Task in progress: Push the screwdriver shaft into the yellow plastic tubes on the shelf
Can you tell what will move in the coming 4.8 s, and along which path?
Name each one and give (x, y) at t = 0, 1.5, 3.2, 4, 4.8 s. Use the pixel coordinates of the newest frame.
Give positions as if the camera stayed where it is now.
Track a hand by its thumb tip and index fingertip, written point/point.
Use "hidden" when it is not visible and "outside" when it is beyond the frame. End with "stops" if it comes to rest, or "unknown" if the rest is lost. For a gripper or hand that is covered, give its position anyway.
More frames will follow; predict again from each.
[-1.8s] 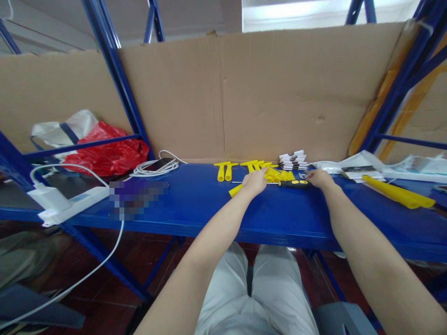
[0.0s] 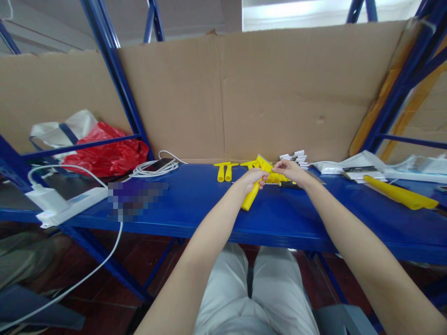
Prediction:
black and yellow screwdriver: (282, 184) (282, 184) (305, 157) (324, 155) (323, 155)
left hand: (268, 176)/(268, 172) (260, 174)/(259, 170) stops
right hand: (269, 169)/(275, 168) (296, 189)/(297, 185) (317, 145)/(324, 149) (344, 145)/(349, 145) (343, 145)/(348, 144)

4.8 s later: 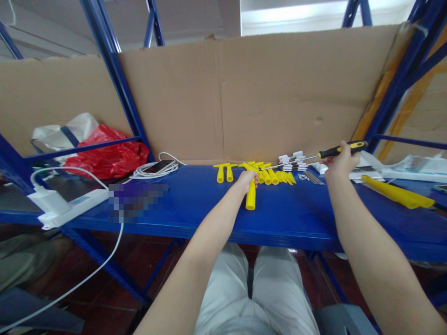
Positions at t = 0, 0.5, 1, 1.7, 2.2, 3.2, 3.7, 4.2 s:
black and yellow screwdriver: (321, 155) (318, 154) (315, 151) (315, 153) (314, 152) (315, 152) (312, 149) (315, 154)
right hand: (340, 145)/(346, 145) (337, 144)/(342, 144) (341, 139)/(335, 143) (340, 137)/(333, 145) (336, 136)/(332, 145) (337, 131)/(331, 145) stops

